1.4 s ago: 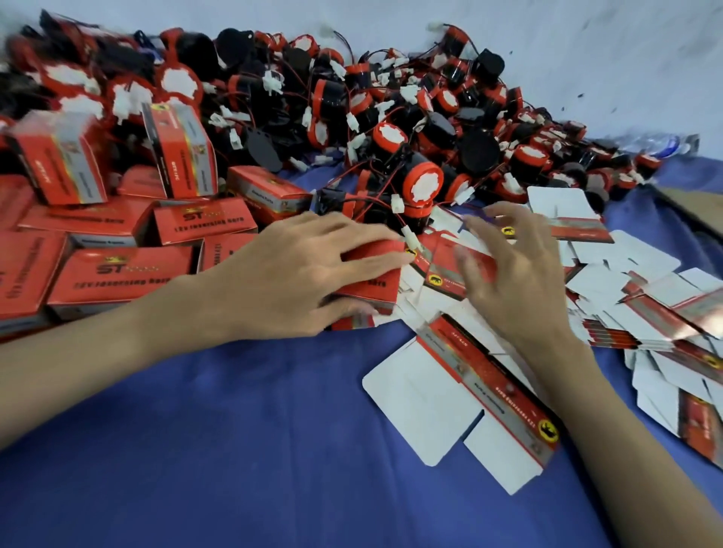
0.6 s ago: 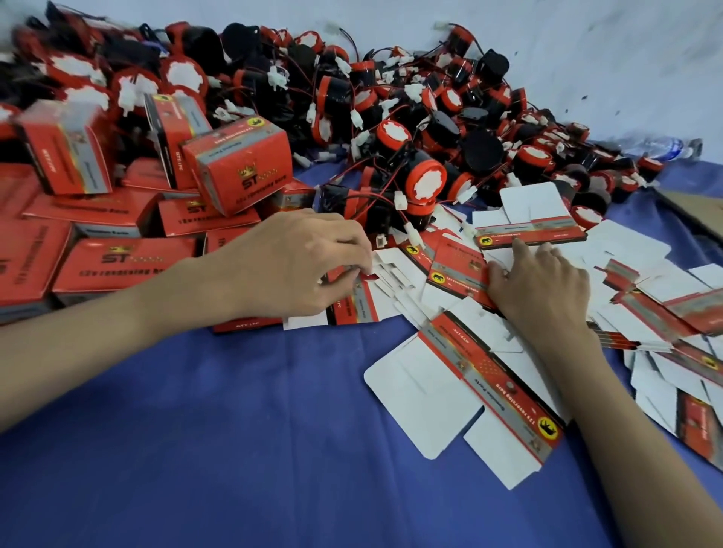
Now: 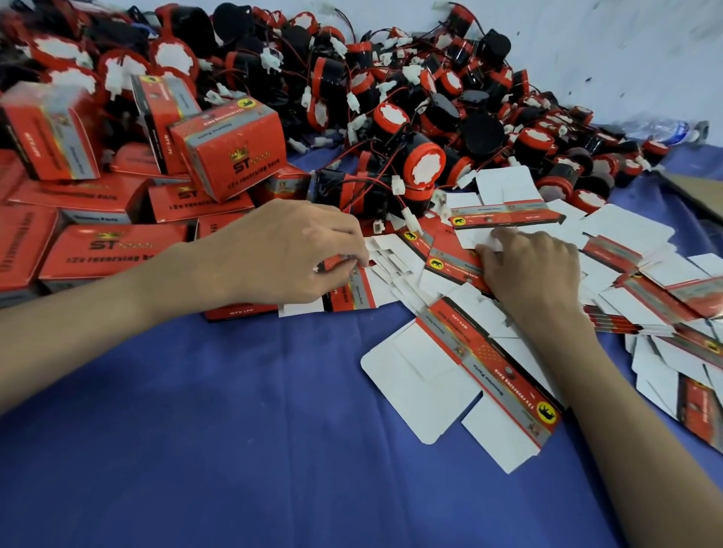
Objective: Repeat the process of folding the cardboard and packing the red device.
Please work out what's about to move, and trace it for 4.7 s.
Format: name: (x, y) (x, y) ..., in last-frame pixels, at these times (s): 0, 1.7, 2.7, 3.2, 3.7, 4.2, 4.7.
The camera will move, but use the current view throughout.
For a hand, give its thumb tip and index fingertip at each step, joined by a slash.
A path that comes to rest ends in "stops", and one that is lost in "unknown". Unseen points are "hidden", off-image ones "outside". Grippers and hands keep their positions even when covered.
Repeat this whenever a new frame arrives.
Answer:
red and white foldable carton: (458, 258) (374, 311) (354, 278) (347, 252) (339, 221) (351, 243) (340, 246)
left hand: (351, 255)/(360, 252) (356, 238)/(384, 231) unknown
right hand: (485, 237)/(503, 231) (432, 215)/(419, 198) (427, 211)/(410, 203) unknown

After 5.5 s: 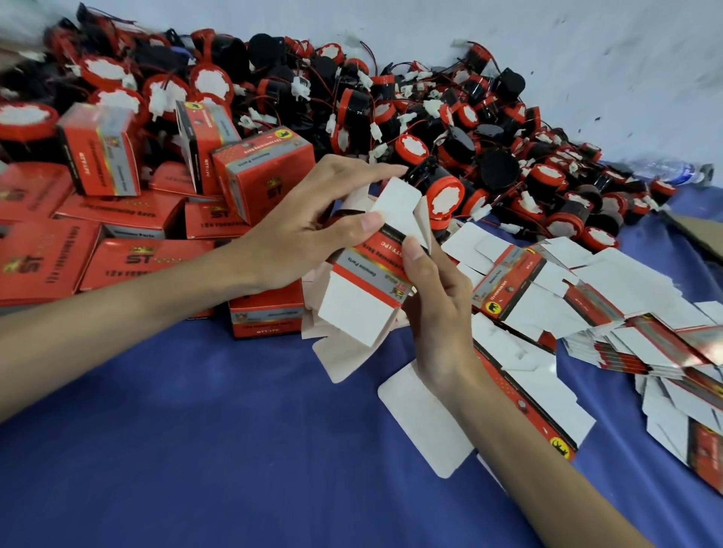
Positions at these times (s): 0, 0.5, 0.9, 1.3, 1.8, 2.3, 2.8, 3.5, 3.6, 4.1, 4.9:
left hand: (381, 208)/(405, 160) (382, 206)/(400, 158) (374, 206)/(398, 160) (378, 208)/(400, 160) (381, 205)/(409, 170) (376, 211)/(400, 218) (376, 210)/(383, 225) (380, 210)/(389, 220) (381, 211)/(389, 222) (381, 203)/(396, 198) (378, 208)/(384, 218)
right hand: (403, 242)/(388, 218) (397, 243)/(378, 218) (399, 250)/(378, 227) (400, 251)/(376, 231) (399, 254)/(377, 228) (397, 255)/(370, 238) (398, 252)/(372, 232) (402, 252)/(373, 231) (400, 252)/(373, 232) (397, 251)/(388, 234) (398, 250)/(371, 232)

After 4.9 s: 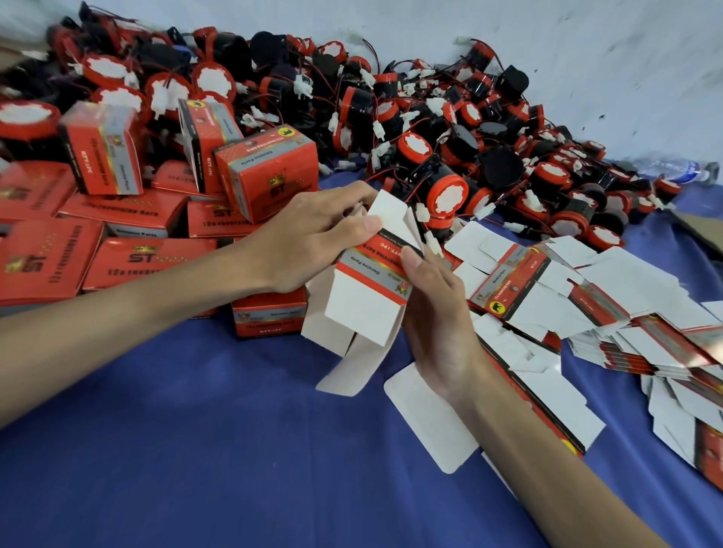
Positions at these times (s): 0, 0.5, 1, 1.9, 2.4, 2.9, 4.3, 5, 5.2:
left hand: (382, 207)/(388, 217) (388, 219)/(367, 235) (384, 208)/(385, 219) (386, 213)/(386, 217) (385, 207)/(400, 198) (410, 264)/(415, 196) (387, 221)/(365, 243) (380, 208)/(391, 199) (382, 206)/(392, 207)
right hand: (402, 250)/(375, 232) (411, 247)/(368, 254) (410, 241)/(362, 247) (395, 251)/(360, 250) (408, 241)/(372, 228) (407, 239)/(379, 241) (394, 249)/(368, 237) (386, 249)/(365, 230) (390, 246)/(365, 237)

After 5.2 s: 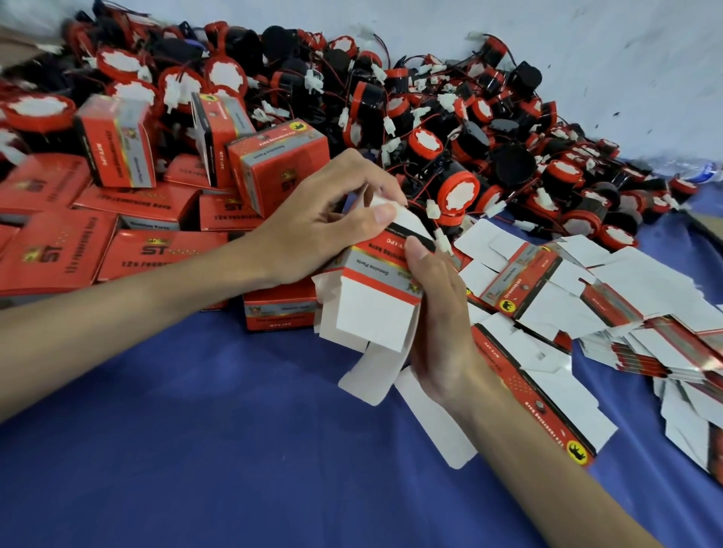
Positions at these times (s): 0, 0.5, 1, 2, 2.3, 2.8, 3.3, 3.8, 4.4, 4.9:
red and white foldable carton: (378, 275) (382, 273) (387, 267) (384, 269) (380, 269) (376, 267) (378, 263) (367, 259) (380, 259) (376, 282)
left hand: (395, 202)/(404, 203) (397, 206)/(397, 223) (401, 201)/(397, 199) (398, 204)/(394, 207) (403, 204)/(390, 207) (391, 200)/(390, 207) (402, 235)/(409, 218) (395, 230)/(402, 212) (375, 202)/(398, 183) (406, 229)/(395, 221)
right hand: (402, 242)/(375, 233) (407, 241)/(382, 225) (416, 235)/(389, 218) (413, 238)/(379, 233) (409, 241)/(373, 238) (404, 242)/(372, 236) (412, 233)/(378, 230) (416, 241)/(382, 234) (417, 230)/(395, 232) (399, 241)/(396, 235)

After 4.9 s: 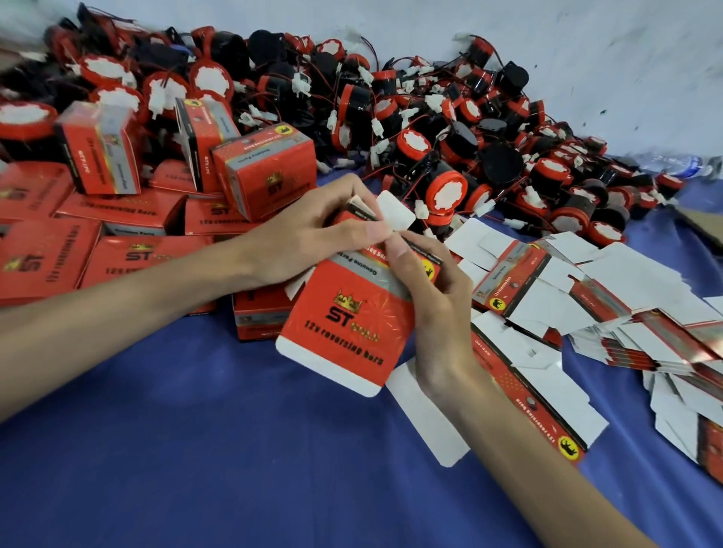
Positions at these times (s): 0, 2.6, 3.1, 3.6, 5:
right hand: (385, 242)/(383, 235) (377, 244)/(377, 237) (380, 249)/(379, 236) (377, 250)/(375, 233) (382, 256)/(374, 232)

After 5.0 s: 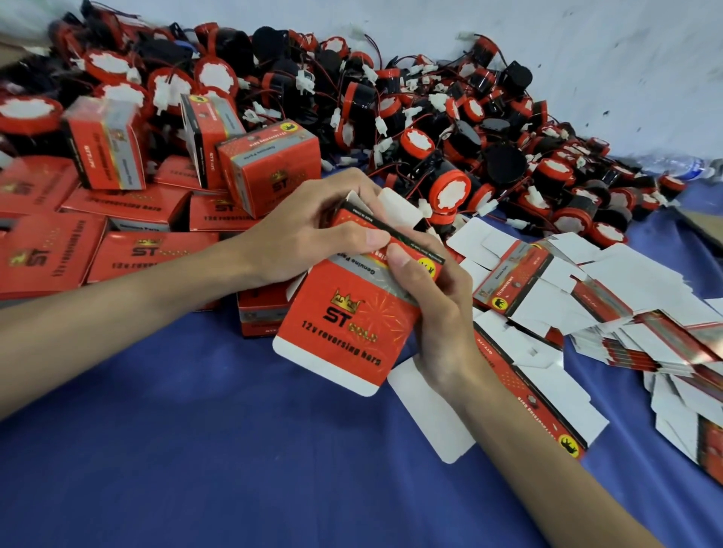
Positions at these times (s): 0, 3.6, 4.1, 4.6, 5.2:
red and white foldable carton: (364, 282) hidden (404, 262) (432, 252) (427, 206)

